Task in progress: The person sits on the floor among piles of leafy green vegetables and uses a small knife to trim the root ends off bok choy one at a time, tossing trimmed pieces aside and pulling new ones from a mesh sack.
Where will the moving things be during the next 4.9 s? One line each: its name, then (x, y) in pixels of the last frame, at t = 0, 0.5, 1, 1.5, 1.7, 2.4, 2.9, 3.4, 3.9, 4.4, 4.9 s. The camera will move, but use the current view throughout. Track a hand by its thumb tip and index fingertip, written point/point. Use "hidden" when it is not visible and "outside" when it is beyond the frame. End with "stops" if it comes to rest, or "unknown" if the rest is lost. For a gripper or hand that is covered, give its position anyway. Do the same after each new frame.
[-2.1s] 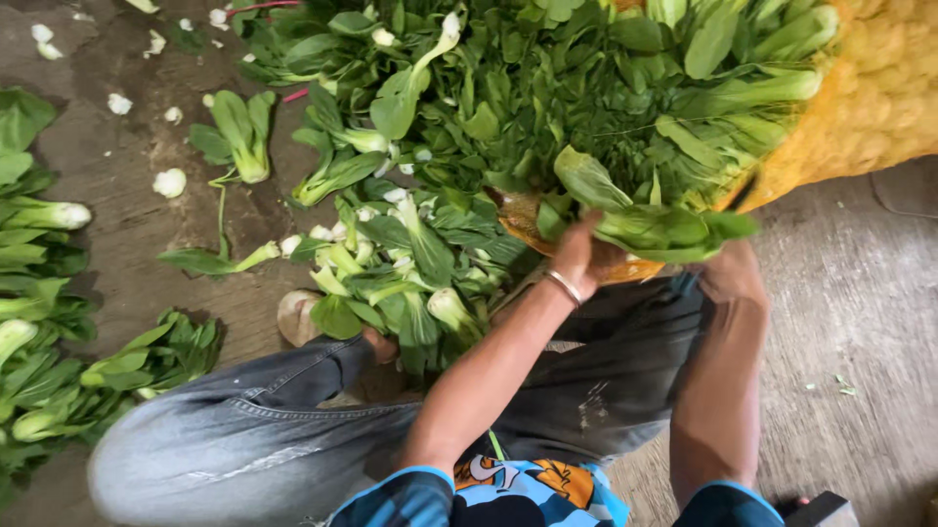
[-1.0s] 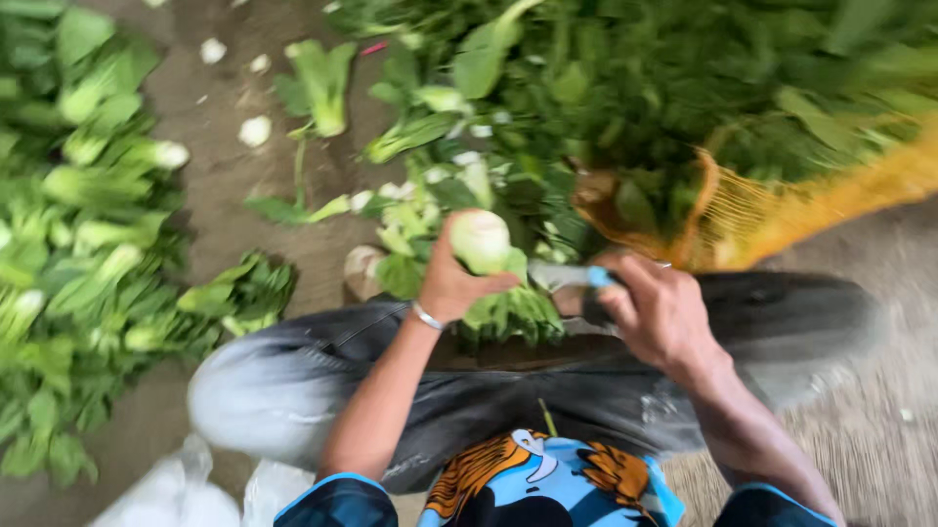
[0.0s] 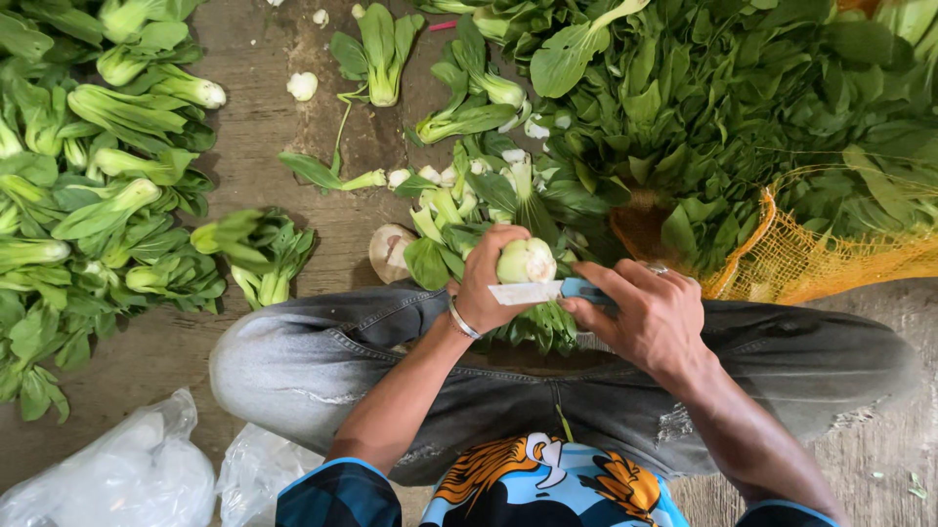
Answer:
small blue-handled knife: (554, 290) (646, 211) hidden hidden hidden (581, 152) (678, 151) (646, 200) (615, 248) (573, 260) (587, 280)
bok choy head: (528, 269) (532, 272) (506, 202) (211, 121) hidden hidden hidden hidden hidden hidden hidden
bok choy head: hidden hidden hidden hidden hidden hidden (647, 132) (570, 181) (559, 206) (549, 248) (547, 277)
bok choy head: hidden hidden hidden hidden hidden hidden (575, 150) (516, 211) (507, 227) (496, 256) (489, 277)
left hand: (552, 290)/(523, 236) (559, 291)/(535, 232) (514, 189)/(498, 187) (268, 184)/(262, 168) (160, 264)/(158, 234) (320, 182)/(304, 171) (494, 192)/(511, 201) (467, 204)/(498, 168) (518, 250)/(503, 176) (522, 287)/(521, 219) (518, 309)/(524, 242)
right hand: (566, 308)/(582, 270) (654, 224)/(663, 219) (638, 232)/(624, 243) (620, 209)/(606, 207) (598, 216)/(591, 218) (576, 170)/(597, 136) (626, 163)/(638, 152) (564, 300)/(563, 269) (640, 251)/(649, 227) (591, 280)/(614, 246) (610, 292)/(628, 262)

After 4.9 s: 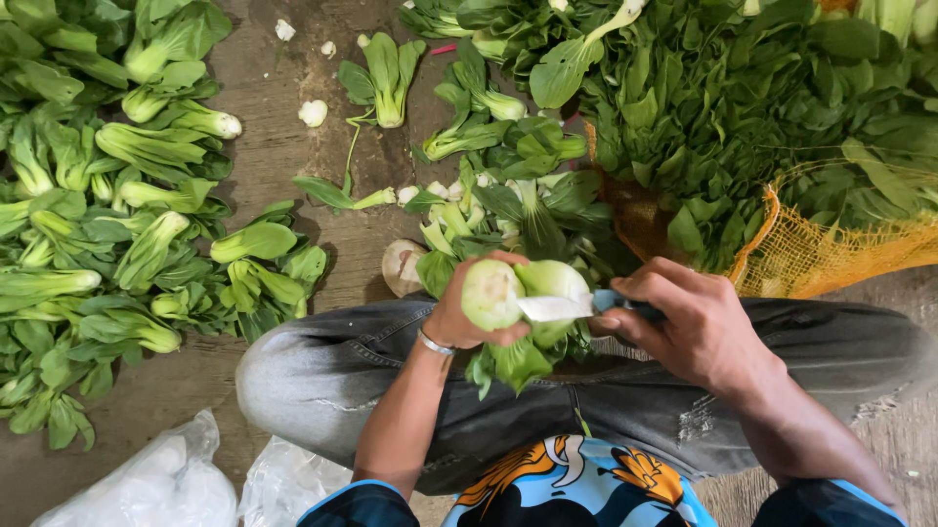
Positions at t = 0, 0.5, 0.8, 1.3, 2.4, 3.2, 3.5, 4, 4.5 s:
small blue-handled knife: (589, 305) (632, 259) (660, 200) (491, 218) (568, 246) (558, 235) (464, 271) (648, 91) (678, 139)
bok choy head: (554, 296) (583, 276) (631, 225) (67, 229) (152, 118) stops
bok choy head: (494, 300) (529, 286) (506, 221) (535, 272) (534, 278) (573, 277) (203, 213) (158, 198) (158, 198)
left hand: (523, 334)/(526, 266) (549, 319)/(541, 255) (526, 233)/(484, 188) (552, 263)/(528, 207) (544, 304)/(530, 247) (519, 244)/(512, 247) (534, 283)/(517, 246) (545, 299)/(522, 260) (554, 304)/(536, 263)
right hand: (613, 316)/(629, 285) (598, 298)/(597, 252) (620, 239)/(651, 195) (491, 255)/(497, 161) (591, 261)/(608, 239) (560, 275)/(583, 220) (472, 325)/(457, 215) (611, 121)/(664, 70) (644, 138)/(655, 127)

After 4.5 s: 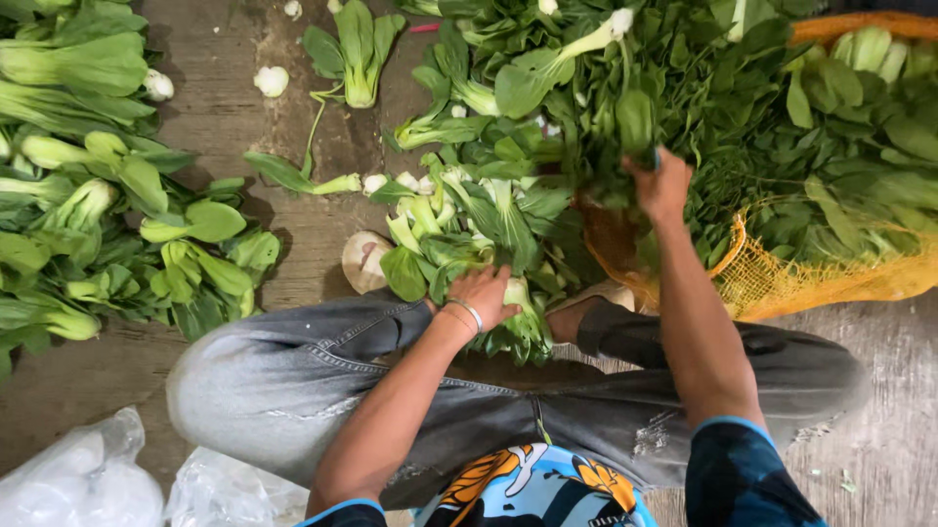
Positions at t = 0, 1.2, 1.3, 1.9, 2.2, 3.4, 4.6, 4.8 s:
small blue-handled knife: (655, 158) (603, 357) (594, 335) (533, 303) (549, 295) (572, 287) (550, 270) (562, 273)
large bok choy head: (633, 124) (457, 206) (473, 220) (498, 260) (500, 271) (514, 283) (499, 283) (497, 289)
left hand: (520, 311)/(505, 267) (491, 233)/(414, 165) (507, 251)/(431, 171) (525, 304)/(475, 206) (525, 308)/(472, 222) (526, 341)/(479, 242) (500, 314)/(496, 222) (482, 312)/(498, 230)
right hand: (623, 153)/(635, 143) (614, 382)/(628, 348) (611, 365)/(628, 325) (542, 324)/(548, 295) (551, 317)/(559, 289) (517, 335)/(557, 244) (519, 310)/(535, 235) (547, 314)/(553, 251)

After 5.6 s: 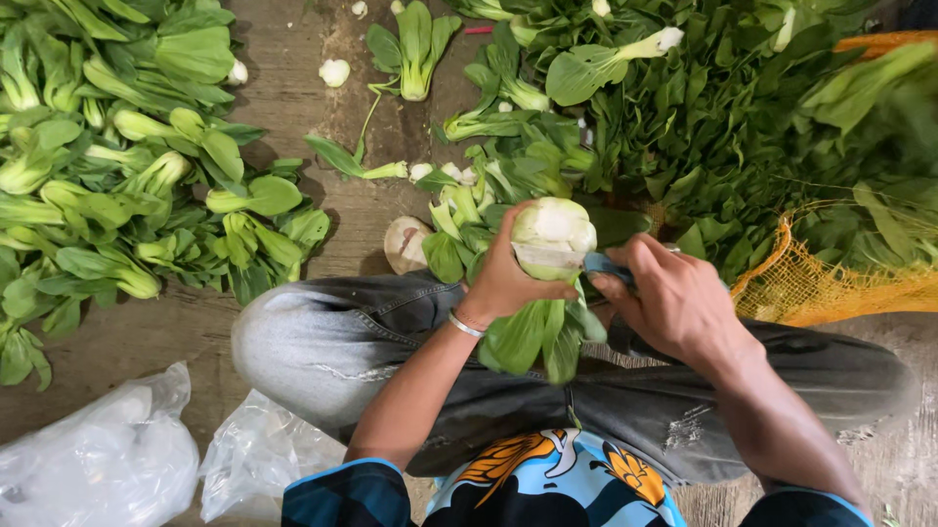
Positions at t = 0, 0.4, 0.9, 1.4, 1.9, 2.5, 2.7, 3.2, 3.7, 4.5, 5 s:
small blue-handled knife: (583, 262) (572, 276) (619, 259) (618, 244) hidden hidden hidden (577, 227) (570, 136) (599, 261) (559, 244)
large bok choy head: (551, 255) (554, 261) (562, 268) (557, 263) (522, 291) (473, 239) (294, 20) hidden hidden hidden hidden
bok choy head: hidden hidden hidden hidden hidden hidden hidden hidden (515, 166) (521, 200) (534, 234)
left hand: (574, 291)/(542, 202) (573, 294)/(545, 216) (575, 306)/(551, 224) (572, 292)/(555, 219) (536, 302)/(507, 240) (430, 174)/(428, 181) (162, 69)/(179, 29) (309, 149)/(327, 148) (434, 161)/(456, 177) (545, 207)/(532, 163) (555, 265)/(551, 213)
right hand: (598, 283)/(621, 257) (586, 301)/(602, 274) (620, 276)/(637, 252) (613, 255)/(627, 238) (618, 274)/(625, 279) (576, 261)/(583, 260) (573, 276)/(578, 277) (570, 228)/(579, 211) (537, 154)/(549, 111) (604, 275)/(623, 247) (564, 264)/(591, 229)

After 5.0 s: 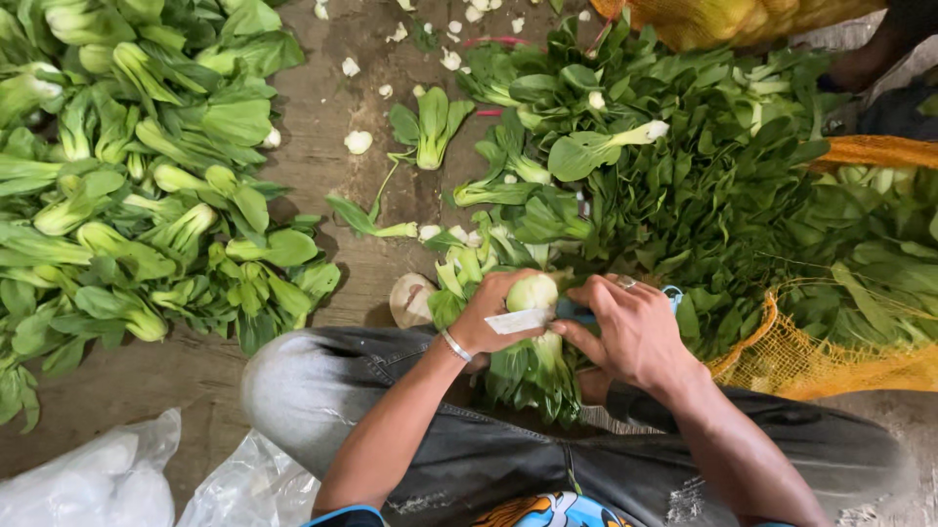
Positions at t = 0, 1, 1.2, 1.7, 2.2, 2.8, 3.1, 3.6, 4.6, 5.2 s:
small blue-handled knife: (554, 312) (517, 239) (519, 219) (584, 277) (626, 314) (604, 338) (606, 337) (580, 332) (622, 322) (594, 314)
bok choy head: (532, 300) (459, 247) outside (212, 98) hidden hidden hidden hidden hidden hidden
bok choy head: hidden hidden hidden (582, 299) (586, 314) (569, 303) (550, 303) (551, 314) (560, 326) (581, 341)
left hand: (550, 332)/(547, 283) (548, 425)/(551, 377) (538, 408)/(543, 356) (537, 407)/(545, 359) (540, 354)/(522, 335) (569, 325)/(562, 266) (564, 325)/(547, 263) (560, 341)/(550, 278) (573, 349)/(564, 281) (549, 297)/(530, 294)
right hand: (558, 331)/(584, 300) (502, 277)/(514, 215) (503, 244)/(521, 193) (586, 324)/(616, 285) (615, 327)/(628, 314) (578, 356)/(588, 320) (616, 343)/(631, 317) (580, 351)/(600, 327) (584, 355)/(596, 292) (587, 358)/(593, 297)

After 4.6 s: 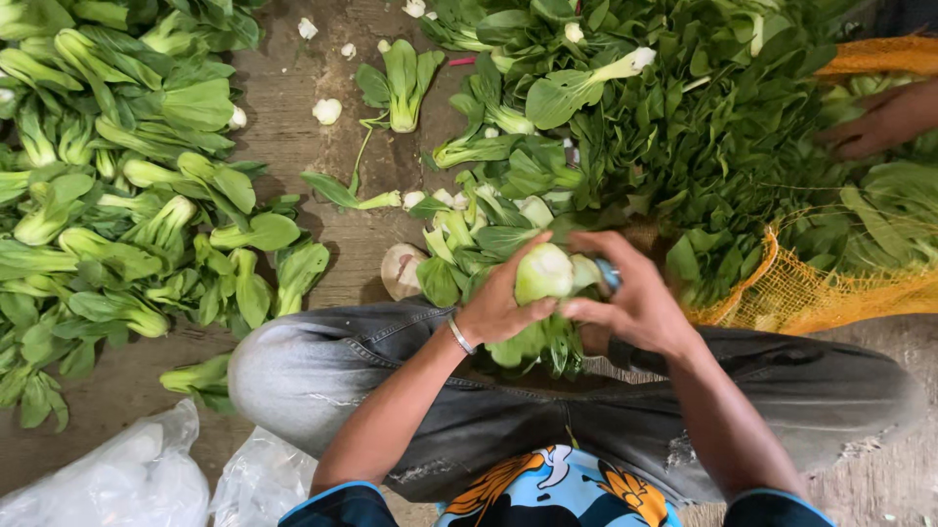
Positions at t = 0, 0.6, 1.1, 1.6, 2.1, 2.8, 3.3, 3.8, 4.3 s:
small blue-handled knife: (607, 274) (581, 267) (550, 239) (419, 239) (689, 251) (670, 251) (618, 215) (614, 241) (563, 289)
bok choy head: (544, 284) (570, 295) (588, 280) hidden hidden hidden hidden hidden hidden
bok choy head: hidden hidden hidden hidden (692, 272) (620, 239) (603, 232) (558, 234) (519, 242)
left hand: (557, 307)/(547, 235) (537, 252)/(520, 250) (560, 353)/(552, 327) (533, 367)/(529, 329) (533, 372)/(534, 331) (549, 347)/(543, 308) (538, 353)/(538, 314) (537, 234)/(557, 232) (546, 261)/(513, 193)
right hand: (569, 311)/(578, 244) (576, 312)/(579, 249) (557, 276)/(560, 226) (431, 262)/(423, 233) (699, 255)/(698, 242) (668, 274)/(673, 257) (619, 234)/(621, 195) (594, 265)/(622, 243) (581, 306)/(593, 277)

